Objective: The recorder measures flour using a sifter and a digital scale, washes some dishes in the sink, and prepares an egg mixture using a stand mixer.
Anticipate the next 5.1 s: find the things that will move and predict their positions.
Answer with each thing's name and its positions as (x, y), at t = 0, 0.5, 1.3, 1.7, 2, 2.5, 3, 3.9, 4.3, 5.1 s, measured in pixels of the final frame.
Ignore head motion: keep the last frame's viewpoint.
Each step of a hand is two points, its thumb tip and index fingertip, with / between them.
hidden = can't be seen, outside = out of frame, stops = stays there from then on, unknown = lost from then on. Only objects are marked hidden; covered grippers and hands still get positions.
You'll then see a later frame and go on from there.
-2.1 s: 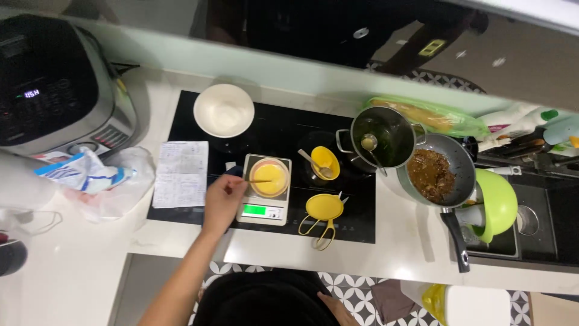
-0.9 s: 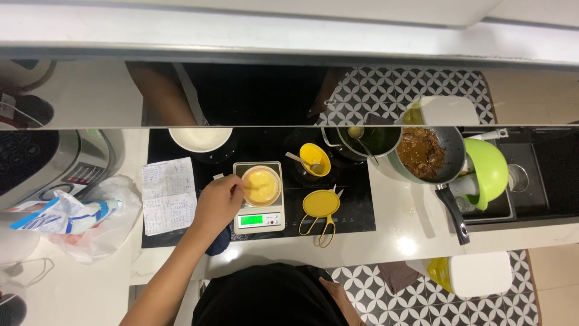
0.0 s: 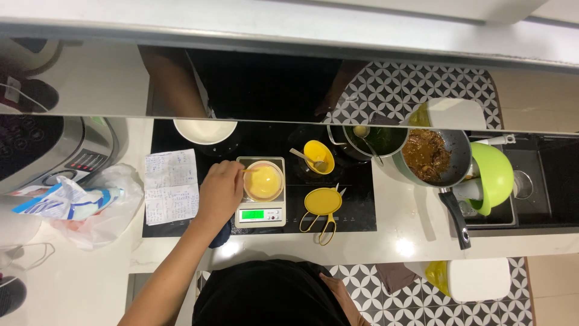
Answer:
small yellow spoon: (252, 170) (251, 171) (255, 177) (249, 175) (253, 174) (252, 174) (250, 186) (249, 185) (243, 181) (245, 176)
left hand: (241, 176)/(241, 173) (239, 178)/(240, 175) (242, 177)/(242, 176) (238, 176)/(239, 174) (240, 177)/(240, 174) (240, 177)/(240, 173) (229, 183)/(234, 183) (226, 185)/(231, 184) (225, 181)/(227, 178) (228, 188)/(230, 182)
right hand: (324, 299)/(320, 280) (321, 299)/(319, 281) (323, 300)/(320, 280) (323, 300)/(319, 281) (321, 301)/(319, 281) (320, 299)/(319, 280) (319, 301)/(319, 284) (328, 292)/(324, 271) (259, 210)/(277, 167) (251, 210)/(269, 158)

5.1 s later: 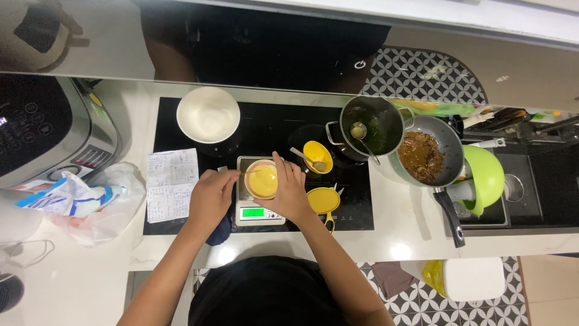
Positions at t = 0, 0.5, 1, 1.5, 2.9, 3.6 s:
small pink bowl of yellow mixture: (262, 179) (262, 180) (264, 179) (262, 179) (358, 176) (361, 177)
small yellow spoon: (250, 172) (248, 184) (256, 179) (253, 176) (347, 170) (347, 170)
dark blue cloth: (220, 232) (220, 232) (220, 232) (220, 232) (220, 205) (203, 246)
left hand: (236, 180)/(238, 174) (239, 193)/(240, 187) (241, 186)/(245, 181) (240, 183)/(243, 178) (215, 219)/(208, 201) (187, 252)/(191, 237)
right hand: (256, 204)/(274, 153) (258, 205)/(276, 154) (258, 205)/(275, 154) (257, 204)/(275, 156) (342, 189)/(378, 173) (260, 234)/(270, 191)

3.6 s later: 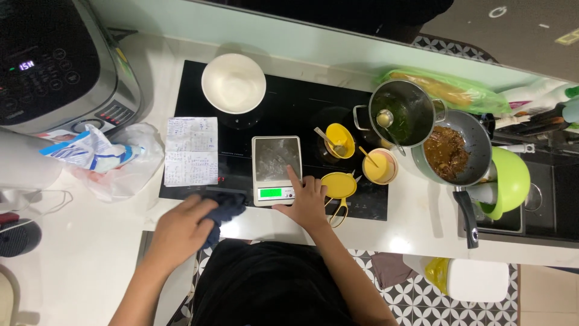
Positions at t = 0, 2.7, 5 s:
left hand: (206, 217)/(210, 203) outside outside
right hand: (274, 209)/(290, 168) outside unknown

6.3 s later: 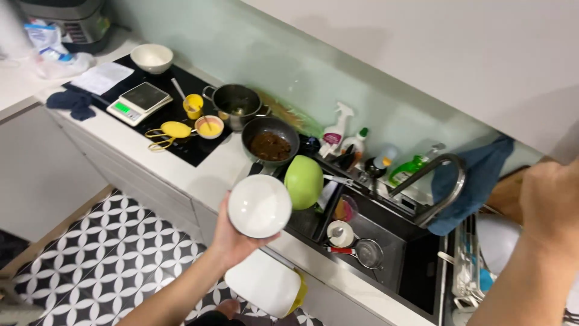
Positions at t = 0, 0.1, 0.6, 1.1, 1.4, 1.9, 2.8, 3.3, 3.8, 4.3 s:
yellow cup: (194, 106) (194, 106) (194, 106) (194, 106) (194, 106) (194, 106) (193, 106) (179, 103) (204, 153) (226, 160)
metal spoon: (181, 93) (181, 93) (181, 93) (181, 93) (181, 93) (181, 93) (174, 83) (172, 68) (202, 127) (223, 135)
small white bowl with dark rim: (260, 206) (239, 204) (204, 173) (221, 173) stops
white cabinet door: (452, 63) (437, 64) (432, 65) (378, 58) (378, 58) (378, 58) hidden hidden hidden hidden
left hand: (227, 191)/(263, 191) (205, 190)/(243, 192) (180, 161)/(205, 168) (199, 155)/(217, 170) (193, 154)/(207, 176) (171, 142)/(165, 145) (109, 106)/(118, 93) (109, 106)/(119, 91) (107, 108)/(123, 96) (111, 87)/(127, 75)
right hand: (567, 169)/(566, 137) (535, 150)/(543, 114) (475, 134)/(500, 126) (451, 163)/(451, 164) (328, 210)/(333, 196) (222, 211)/(221, 203) (172, 94)/(172, 67) (148, 75)/(163, 63) (172, 127)/(200, 116) (195, 140)/(222, 128)

